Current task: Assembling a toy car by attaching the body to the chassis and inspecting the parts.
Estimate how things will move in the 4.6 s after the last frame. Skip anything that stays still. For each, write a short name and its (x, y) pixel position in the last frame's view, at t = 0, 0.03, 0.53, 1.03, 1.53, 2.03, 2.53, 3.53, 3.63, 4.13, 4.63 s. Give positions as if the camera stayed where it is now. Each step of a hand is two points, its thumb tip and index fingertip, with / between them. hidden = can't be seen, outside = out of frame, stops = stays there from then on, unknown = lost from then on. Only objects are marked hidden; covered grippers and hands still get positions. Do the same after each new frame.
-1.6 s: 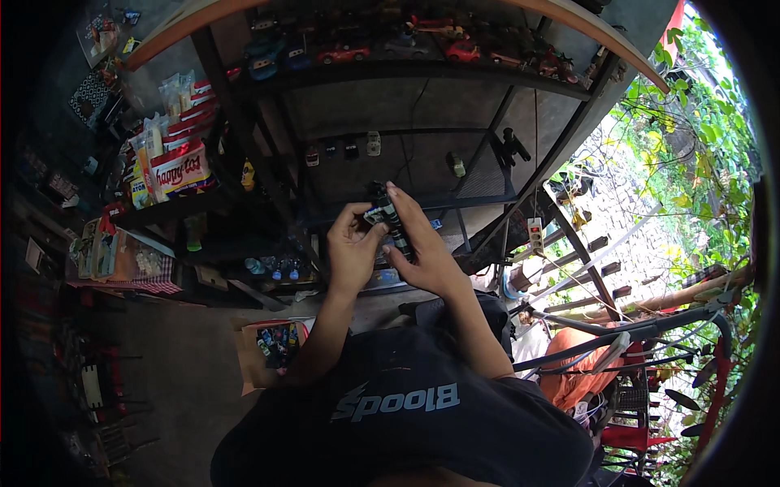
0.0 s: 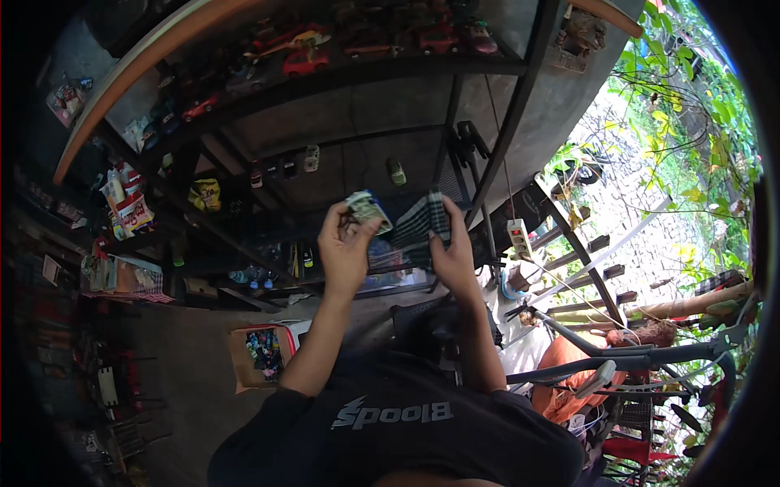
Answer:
blue toy car: (367, 213) (366, 211) (369, 211) (358, 213) (349, 219) (339, 224) (324, 211) (334, 210) (335, 211) (340, 214) (344, 210)
dark checkered cloth: (422, 219) (427, 215) (453, 195) (441, 174) (452, 184) (440, 188) stops
left hand: (377, 219)/(364, 204) (373, 217)/(361, 203) (372, 216)/(359, 206) (362, 216)/(349, 208) (355, 224)/(342, 216) (343, 230)/(334, 217) (316, 218)/(315, 202) (323, 216)/(322, 202) (328, 218)/(324, 204) (347, 224)/(328, 206) (350, 219)/(333, 199)
right hand: (430, 238)/(438, 197) (438, 230)/(444, 189) (423, 216)/(422, 180) (449, 184)/(448, 156) (420, 198)/(429, 160) (371, 240)/(361, 194) (346, 234)/(358, 190) (351, 229)/(362, 188) (351, 228)/(362, 189) (353, 232)/(356, 193) (356, 235)/(353, 195)

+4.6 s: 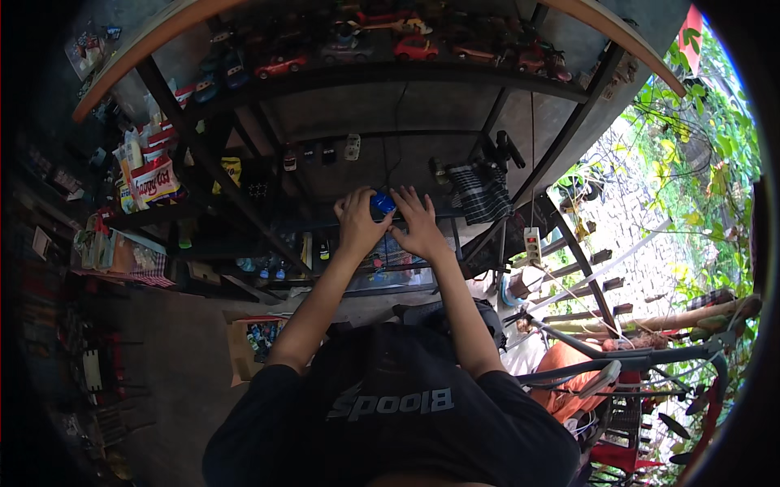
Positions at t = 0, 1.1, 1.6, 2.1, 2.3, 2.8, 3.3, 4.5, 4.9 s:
blue toy car: (383, 203) (378, 179) (377, 171) (375, 155) (376, 152) stops
left hand: (386, 213)/(371, 191) (356, 183)/(353, 158) (358, 185)/(358, 161) (356, 186)/(354, 164) (356, 185)/(354, 163) (357, 187)/(354, 163) (360, 185)/(357, 161) (346, 194)/(336, 171) (348, 195)/(337, 173)
right hand: (391, 230)/(393, 190) (381, 213)/(384, 181) (383, 195)/(386, 174) (388, 173)/(387, 161) (389, 170)/(385, 159) (389, 168)/(383, 154) (388, 167)/(380, 151) (367, 191)/(377, 156) (368, 190)/(377, 157)

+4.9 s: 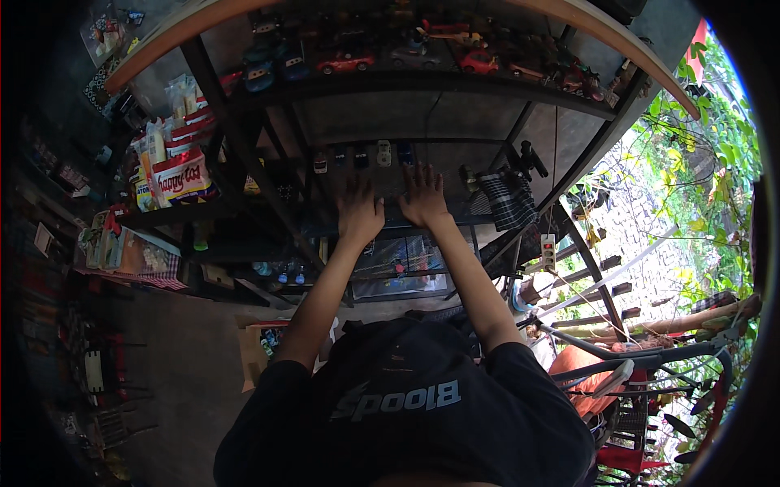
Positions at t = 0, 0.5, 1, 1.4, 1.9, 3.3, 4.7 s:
dark checkered cloth: (507, 198) (507, 198) (507, 198) (507, 198) (507, 198) (419, 275) (339, 285)
green toy car: (469, 179) (469, 179) (469, 179) (469, 179) (454, 179) (367, 253) (321, 294)
left hand: (378, 199)/(366, 177) (383, 215)/(376, 191) (405, 245)/(393, 213) (415, 228)/(398, 197) (414, 226)/(395, 197) (367, 260)/(367, 247) (322, 303)/(318, 292)
right hand: (396, 194)/(406, 162) (402, 230)/(411, 199) (422, 255)/(424, 219) (470, 202)/(485, 162) (452, 190)/(467, 169) (375, 281)/(373, 243) (334, 305)/(339, 276)

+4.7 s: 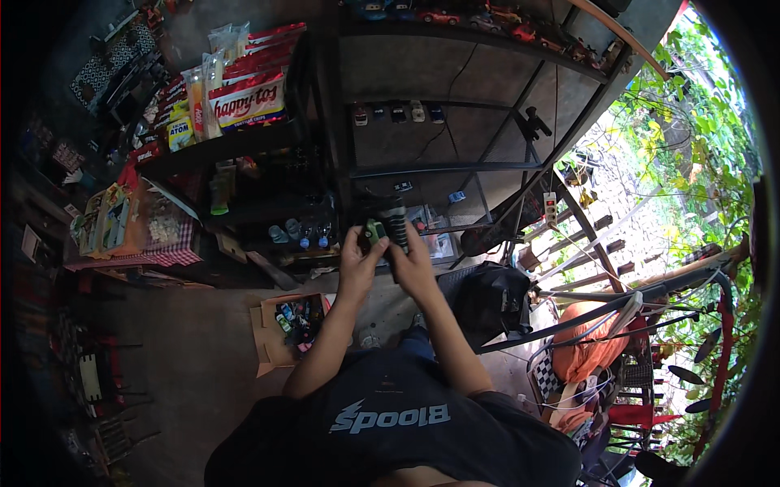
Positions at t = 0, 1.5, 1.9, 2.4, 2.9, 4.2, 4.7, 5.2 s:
dark checkered cloth: (392, 222) (374, 234) (383, 238) (447, 239) (460, 267) (356, 298) (342, 294) (342, 288)
green toy car: (375, 231) (356, 240) (361, 225) (423, 237) (448, 274) (338, 287) (335, 313) (340, 300)
left hand: (381, 237)/(373, 229) (369, 244)/(361, 230) (376, 233)/(368, 224) (439, 248)/(425, 233) (452, 280)/(450, 269) (346, 301)/(341, 271) (346, 325)/(339, 294) (348, 321)/(340, 291)
right hand: (391, 240)/(394, 210) (373, 269)/(382, 221) (376, 281)/(394, 226) (439, 291)/(454, 240) (453, 298)/(463, 256) (359, 333)/(363, 290) (347, 331)/(357, 287) (339, 333)/(360, 284)

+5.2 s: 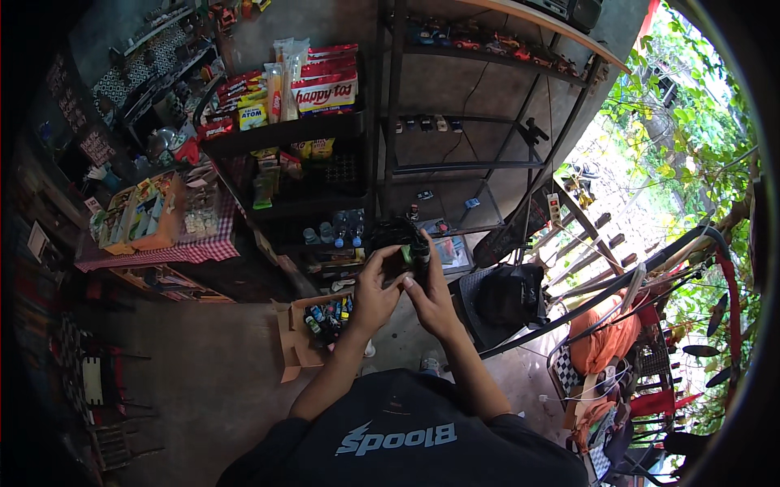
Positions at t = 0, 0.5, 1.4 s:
dark checkered cloth: (405, 241) (412, 249) (450, 235)
green toy car: (401, 256) (392, 246) (430, 240)
left hand: (407, 275)/(401, 248) (404, 258)/(391, 238) (436, 250)/(424, 230)
right hand: (404, 280)/(421, 236) (401, 284)/(418, 227) (450, 265)/(446, 223)

